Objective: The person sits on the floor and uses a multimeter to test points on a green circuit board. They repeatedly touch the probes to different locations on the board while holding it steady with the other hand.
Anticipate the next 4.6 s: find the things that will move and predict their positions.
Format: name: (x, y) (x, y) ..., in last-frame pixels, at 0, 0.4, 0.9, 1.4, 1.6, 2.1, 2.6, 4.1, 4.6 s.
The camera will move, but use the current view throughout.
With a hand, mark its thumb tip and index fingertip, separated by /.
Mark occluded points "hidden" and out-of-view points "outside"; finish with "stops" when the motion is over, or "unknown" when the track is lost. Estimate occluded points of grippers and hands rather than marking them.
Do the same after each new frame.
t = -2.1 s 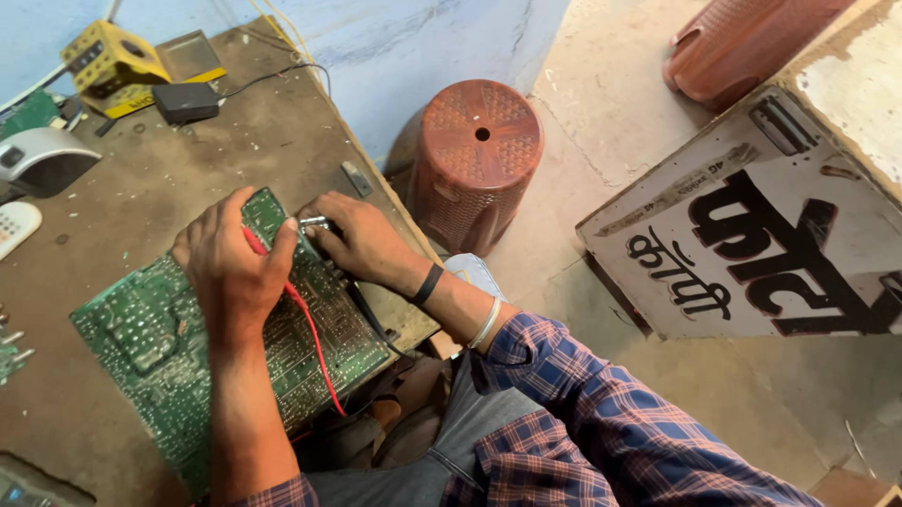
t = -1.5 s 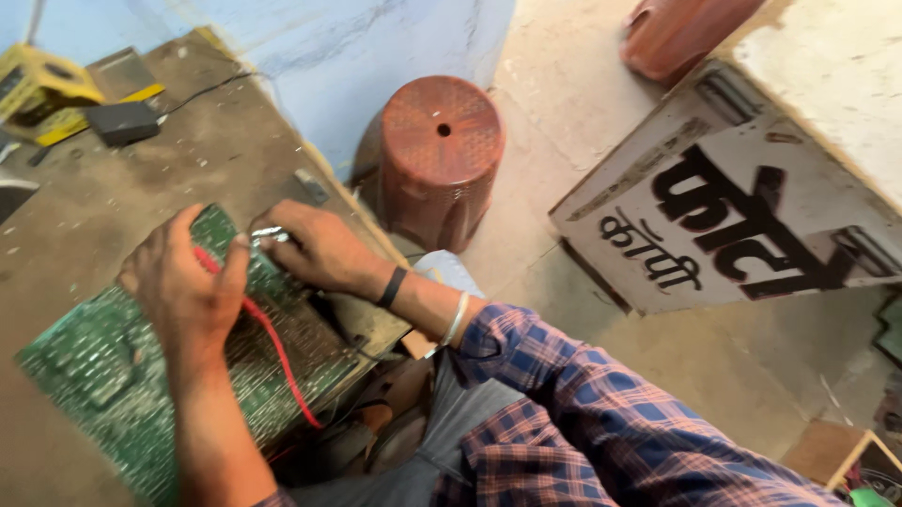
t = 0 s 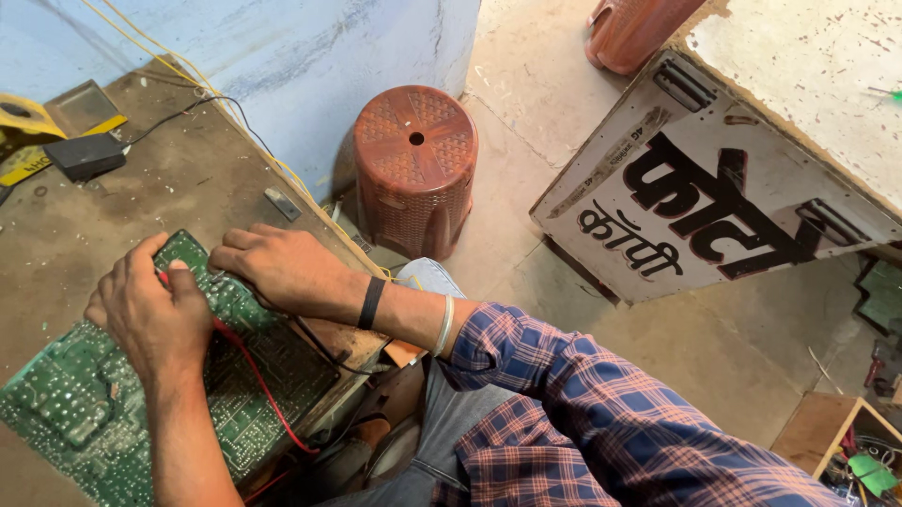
red multimeter probe: (168, 280) (194, 302) (193, 312) (182, 287) (178, 285) (176, 278) (173, 274) hidden (177, 282)
black multimeter probe: (254, 289) (230, 266) (242, 272) (233, 268) (251, 289) (258, 296) (261, 294) (243, 282) (266, 257)
left hand: (176, 269)/(163, 249) (176, 253)/(156, 234) (166, 274)/(136, 246) (186, 272)/(168, 249) stops
right hand: (240, 275)/(219, 260) (247, 274)/(223, 262) (255, 282)/(236, 274) (238, 275)/(224, 261) (237, 278)/(224, 263) (245, 285)/(232, 269) (248, 288)/(237, 274) (252, 283)/(229, 282) (259, 268)/(246, 259)

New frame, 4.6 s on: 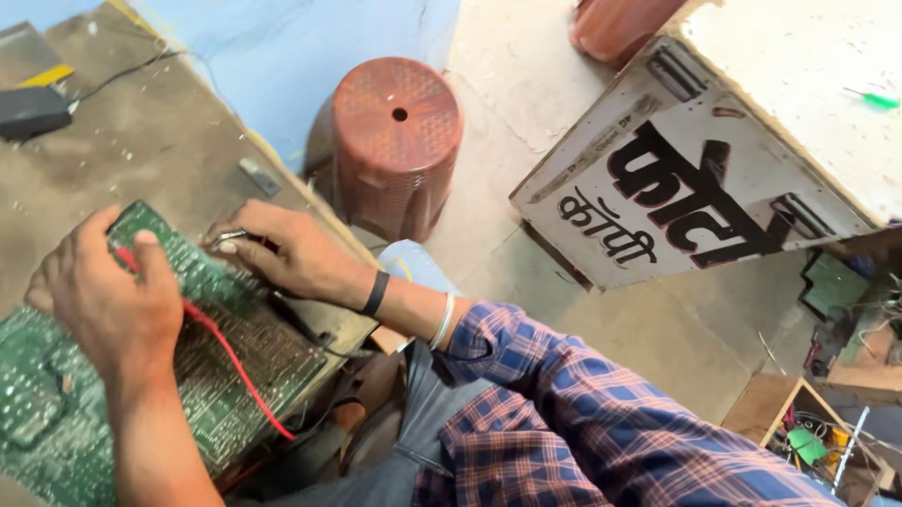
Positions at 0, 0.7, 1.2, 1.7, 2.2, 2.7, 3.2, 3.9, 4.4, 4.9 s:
red multimeter probe: (130, 261) (153, 295) (122, 298) (78, 244) (118, 267) (118, 263) (128, 251) (117, 230) (135, 237) (135, 238)
black multimeter probe: (237, 237) (233, 233) (230, 228) (252, 222) (234, 249) (219, 271) (237, 284) (243, 282) (242, 286) (236, 287)
left hand: (146, 242)/(120, 221) (138, 302)/(133, 260) (153, 324)/(139, 296) (79, 249)/(69, 225) (125, 265)/(120, 248) (134, 252)/(120, 247) (148, 251)/(126, 254) (131, 211)/(109, 200) (133, 215)/(123, 205) (133, 220)/(122, 212)
right hand: (229, 249)/(214, 238) (220, 247)/(215, 233) (214, 243)/(210, 231) (229, 241)/(235, 227) (224, 264)/(210, 256) (233, 279)/(200, 271) (230, 279)/(201, 267) (227, 273)/(201, 262) (239, 277)/(203, 263) (223, 282)/(194, 267)

